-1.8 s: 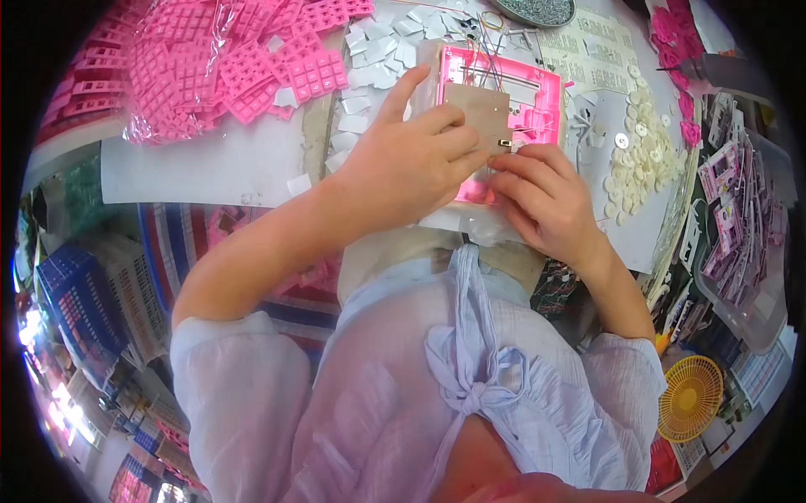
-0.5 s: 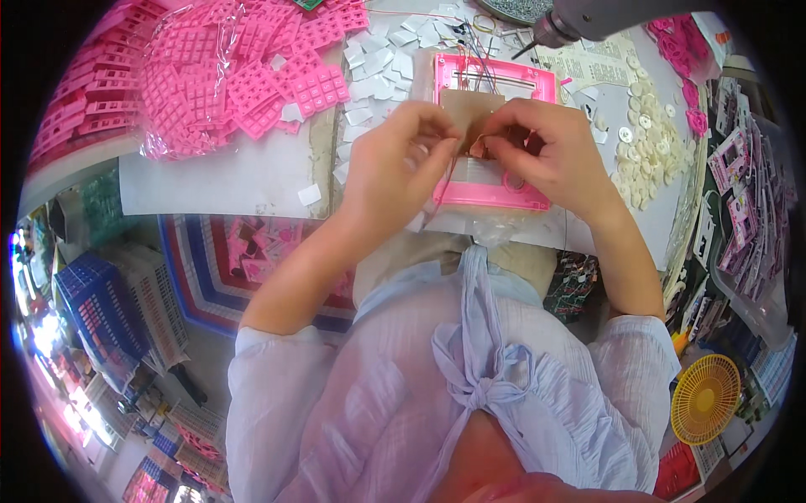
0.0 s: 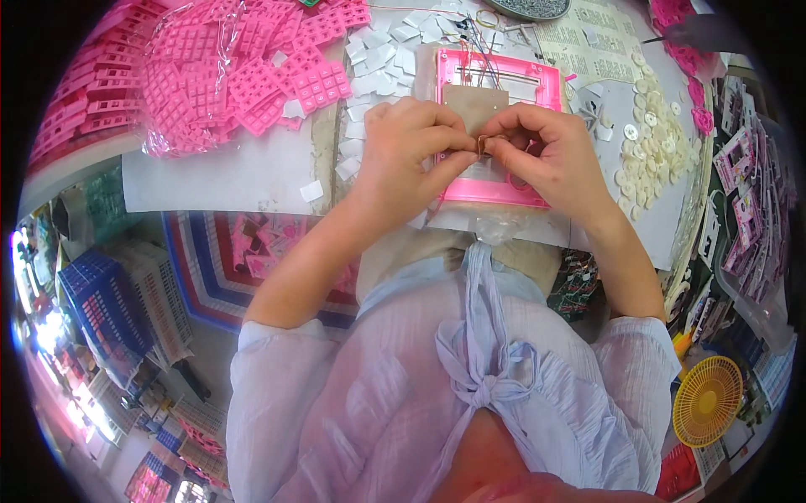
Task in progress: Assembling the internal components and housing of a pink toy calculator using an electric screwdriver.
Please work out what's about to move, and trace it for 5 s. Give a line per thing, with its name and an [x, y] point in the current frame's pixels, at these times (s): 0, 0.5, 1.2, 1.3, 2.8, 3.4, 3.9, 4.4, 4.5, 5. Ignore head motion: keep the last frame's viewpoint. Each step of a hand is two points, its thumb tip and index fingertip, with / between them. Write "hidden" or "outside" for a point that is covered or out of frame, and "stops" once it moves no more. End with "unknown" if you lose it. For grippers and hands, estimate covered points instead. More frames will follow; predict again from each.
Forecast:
left hand: [462, 159]/[464, 148] [470, 162]/[469, 149] [453, 148]/[459, 140] [448, 148]/[454, 140] [470, 165]/[469, 156] [455, 157]/[462, 148] [466, 160]/[469, 150] [469, 153]/[473, 148] [469, 153]/[473, 148] [462, 150]/[463, 144]
right hand: [493, 144]/[489, 138] [490, 147]/[488, 140] [493, 149]/[492, 138] [495, 148]/[493, 137] [491, 152]/[490, 147] [497, 156]/[493, 147] [497, 151]/[494, 132] [496, 163]/[495, 142] [498, 160]/[495, 141] [487, 175]/[489, 163]

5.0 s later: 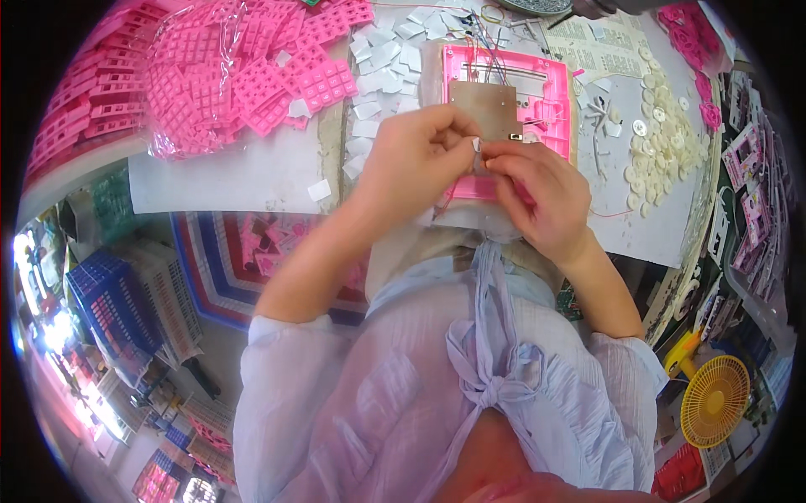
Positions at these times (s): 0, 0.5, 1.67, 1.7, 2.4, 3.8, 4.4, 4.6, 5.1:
thin wires with metal battery contacts: [479, 151] [480, 155] [462, 151] [461, 151] [448, 126] [524, 203] [525, 199] [534, 204] [540, 203]
left hand: [471, 147]/[471, 140] [468, 152]/[476, 141] [412, 169]/[407, 169] [406, 150]/[405, 152] [448, 127]/[452, 114] [499, 205]/[509, 195] [502, 204]/[510, 196] [503, 205]/[517, 196] [497, 220]/[532, 201]
right hand: [497, 172]/[498, 160] [495, 183]/[493, 167] [497, 192]/[482, 165] [494, 189]/[480, 160] [488, 196]/[475, 168] [541, 222]/[543, 214] [541, 211]/[540, 203] [544, 210]/[545, 201] [559, 225]/[551, 206]

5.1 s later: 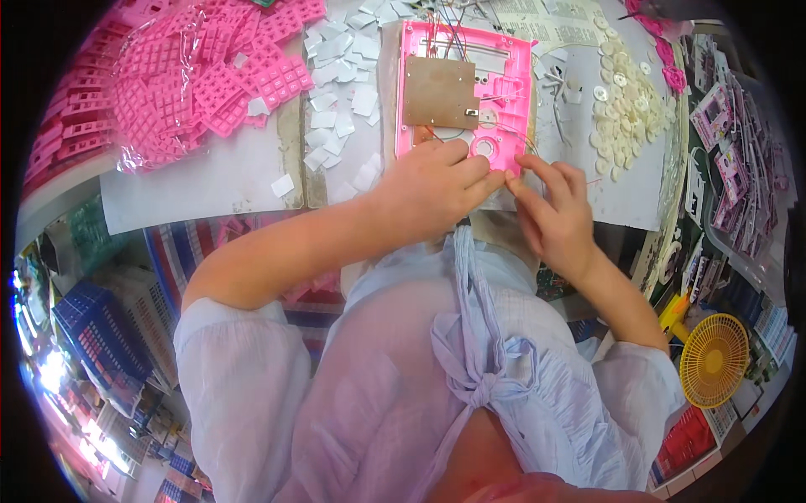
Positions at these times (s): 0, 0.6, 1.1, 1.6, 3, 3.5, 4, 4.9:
thin wires with metal battery contacts: [505, 175] [472, 158] stops
left hand: [464, 197]/[497, 174] [442, 52]/[428, 38] [444, 42]/[434, 36] [453, 49]/[447, 40] [429, 39]/[432, 34] [415, 74]/[421, 59] [416, 38]/[415, 29] [454, 71]/[459, 66]
right hand: [528, 196]/[517, 177] [465, 52]/[481, 53] [441, 139]/[436, 122] [494, 56]/[496, 49] [482, 96]/[474, 65] [463, 69]/[458, 63] [480, 104]/[455, 83] [491, 94]/[495, 90]

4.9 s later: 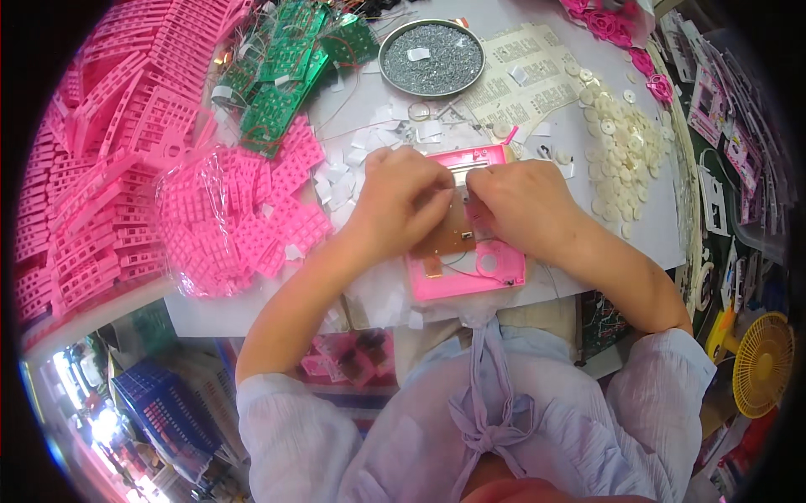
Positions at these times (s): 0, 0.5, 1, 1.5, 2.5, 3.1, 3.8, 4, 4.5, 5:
left hand: [445, 194]/[448, 187] [460, 195]/[456, 191] [459, 186]/[446, 176] [458, 182]/[452, 174] [457, 173]/[453, 169] [418, 151]/[404, 145] [433, 183]/[429, 178] [437, 187]/[436, 182] [448, 205]/[450, 199] [421, 197]/[419, 190]
right hand: [484, 202]/[488, 196] [485, 230]/[491, 225] [493, 211]/[496, 201] [482, 196]/[484, 185] [486, 216]/[471, 191] [495, 207]/[478, 185] [465, 197]/[441, 158] [483, 194]/[454, 149] [493, 38]/[481, 14] [497, 1]/outside

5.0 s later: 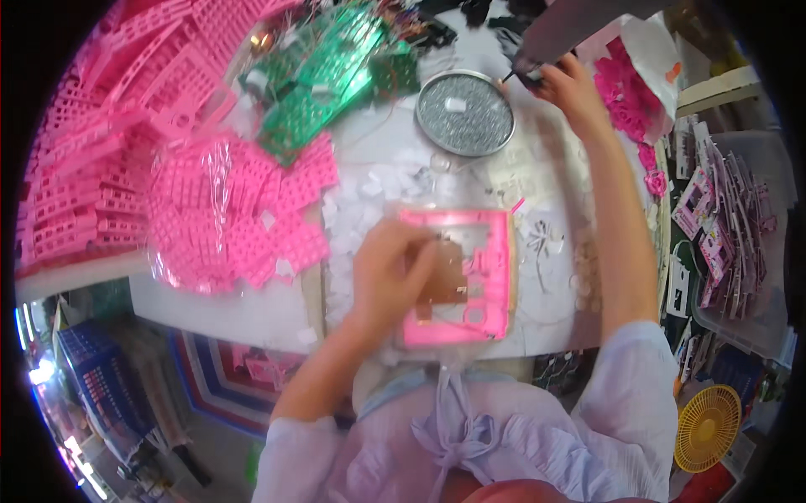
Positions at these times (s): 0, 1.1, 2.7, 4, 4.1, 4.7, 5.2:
black plastic component: [544, 78] [447, 282] [439, 289] [448, 294] stops
gray electric screwdriver: [573, 23] [573, 23] [573, 23] [634, 91] [638, 98] [687, 215] [667, 305]
left hand: [426, 245]/[425, 238] [424, 257]/[429, 248] [437, 257]/[428, 252] [473, 113]/[462, 113] [466, 111]/[459, 111] [473, 206]/[474, 196] [455, 299]/[461, 294]
right hand: [541, 72]/[535, 55] [469, 281]/[461, 243] [472, 293]/[450, 267] [571, 146]/[566, 78] [569, 163]/[568, 81] [629, 243]/[611, 171] [590, 383]/[588, 304]

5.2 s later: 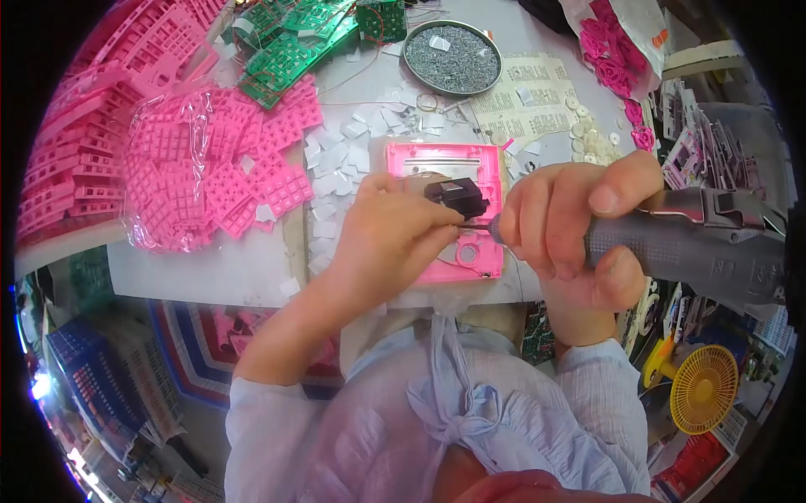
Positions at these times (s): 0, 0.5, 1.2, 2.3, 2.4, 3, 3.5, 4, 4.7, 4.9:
black plastic component: [453, 197] [429, 211] [427, 207] [447, 178] [440, 178] [439, 161] [450, 162] [450, 162] [450, 162] [462, 163]
gray electric screwdriver: [667, 239] [653, 226] [613, 203] [670, 5] [670, 5] [670, 5] [628, 74] [616, 40] [683, 199] [678, 158]
left hand: [447, 232]/[455, 225] [446, 235]/[427, 196] [429, 235]/[423, 192] [422, 210]/[412, 167] [420, 210]/[414, 168] [423, 212]/[420, 161] [440, 79]/[431, 73] [457, 66]/[447, 67] [473, 209]/[480, 200] [464, 186]/[463, 164]
right hand: [623, 270]/[606, 179] [585, 252]/[571, 168] [476, 214]/[477, 158] [474, 151]/[467, 139] [460, 181]/[451, 140] [471, 178]/[457, 145] [565, 97]/[523, 78] [558, 61]/[542, 14] [613, 201]/[619, 134] [578, 135]/[588, 96]

